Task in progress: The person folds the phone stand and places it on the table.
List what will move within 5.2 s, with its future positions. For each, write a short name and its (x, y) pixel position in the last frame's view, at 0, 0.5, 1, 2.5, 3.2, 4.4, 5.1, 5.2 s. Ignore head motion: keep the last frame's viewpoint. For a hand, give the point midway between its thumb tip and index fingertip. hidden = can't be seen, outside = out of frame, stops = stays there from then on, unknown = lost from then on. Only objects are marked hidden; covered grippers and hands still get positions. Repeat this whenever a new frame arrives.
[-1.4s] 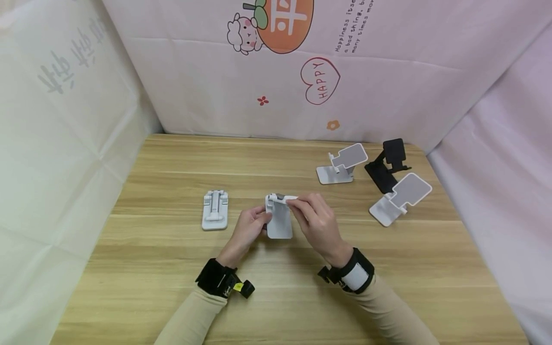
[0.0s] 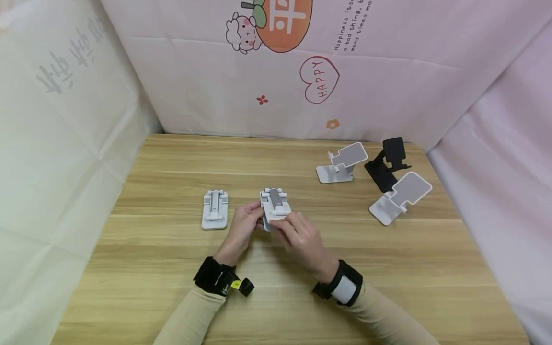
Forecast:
white folding phone stand: (275, 207) (273, 205) (271, 205) (273, 206) (274, 208) (270, 208) (257, 208) (255, 209)
left hand: (273, 206) (272, 205) (269, 202) (272, 202) (272, 203) (269, 203) (244, 190) (243, 190)
right hand: (278, 225) (277, 225) (294, 199) (289, 203) (289, 205) (286, 206) (273, 205) (271, 205)

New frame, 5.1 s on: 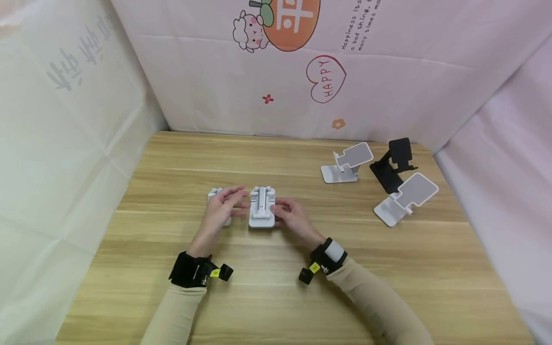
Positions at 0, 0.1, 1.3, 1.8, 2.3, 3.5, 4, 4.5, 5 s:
white folding phone stand: (405, 199) (405, 199) (405, 199) (405, 199) (405, 199) (405, 200) (405, 200) (393, 196) (356, 194)
left hand: (249, 189) (248, 188) (254, 192) (258, 193) (272, 197) (285, 200) (283, 199) (286, 198) (284, 194)
right hand: (277, 204) (275, 204) (269, 203) (279, 203) (339, 178) (429, 180) (428, 181) (413, 175) (373, 172)

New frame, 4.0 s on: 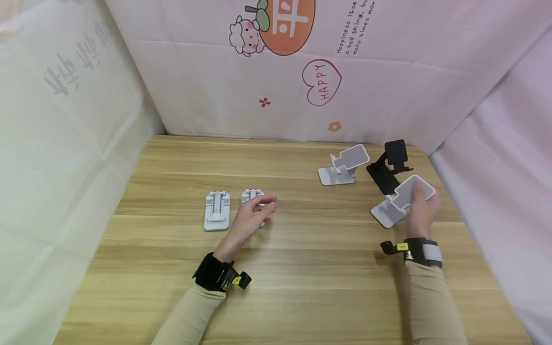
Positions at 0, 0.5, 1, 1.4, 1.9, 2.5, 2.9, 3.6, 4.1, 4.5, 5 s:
white folding phone stand: (401, 201) (389, 197) (353, 195) (327, 200) (304, 206) (296, 208) (294, 209) (288, 207) stops
left hand: (281, 201) (283, 200) (282, 196) (284, 197) (292, 203) (291, 209) (290, 210) (285, 208) stops
right hand: (424, 182) (409, 176) (369, 173) (339, 177) (315, 184) (304, 185) (302, 185) (295, 192) (292, 197) stops

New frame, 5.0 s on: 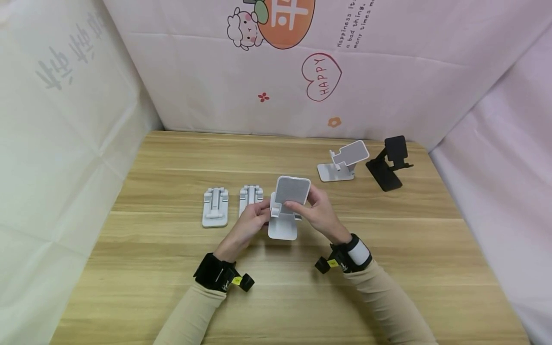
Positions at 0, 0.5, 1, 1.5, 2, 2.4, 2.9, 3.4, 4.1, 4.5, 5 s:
right hand: (292, 195) (294, 195) (294, 194) (295, 194) (294, 194) (300, 188) (301, 191) (300, 195) (286, 210) (282, 214) (281, 216)

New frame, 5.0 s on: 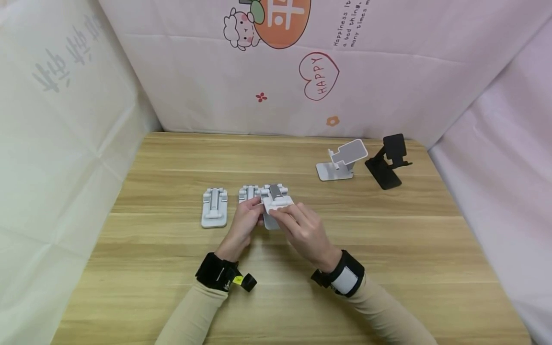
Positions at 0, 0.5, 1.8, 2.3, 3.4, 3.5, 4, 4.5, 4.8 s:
right hand: (279, 215) (280, 210) (291, 196) (291, 196) (289, 201) (289, 201) (288, 202) (287, 202) (291, 197)

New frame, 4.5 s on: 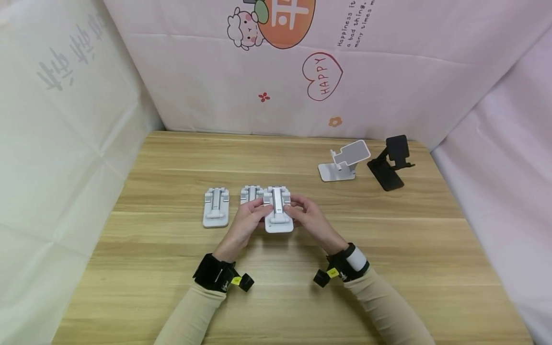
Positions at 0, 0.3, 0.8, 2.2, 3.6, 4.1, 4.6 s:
white folding phone stand: (278, 209) (280, 204) (283, 204) (284, 205) (289, 208) stops
white folding phone stand: (344, 161) (344, 161) (344, 161) (344, 161) (344, 160) (345, 161) (334, 155)
left hand: (277, 202) (273, 200) (265, 196) (272, 197) (279, 182) stops
right hand: (289, 202) (293, 197) (296, 196) (299, 199) (355, 156) (355, 157) (344, 152)

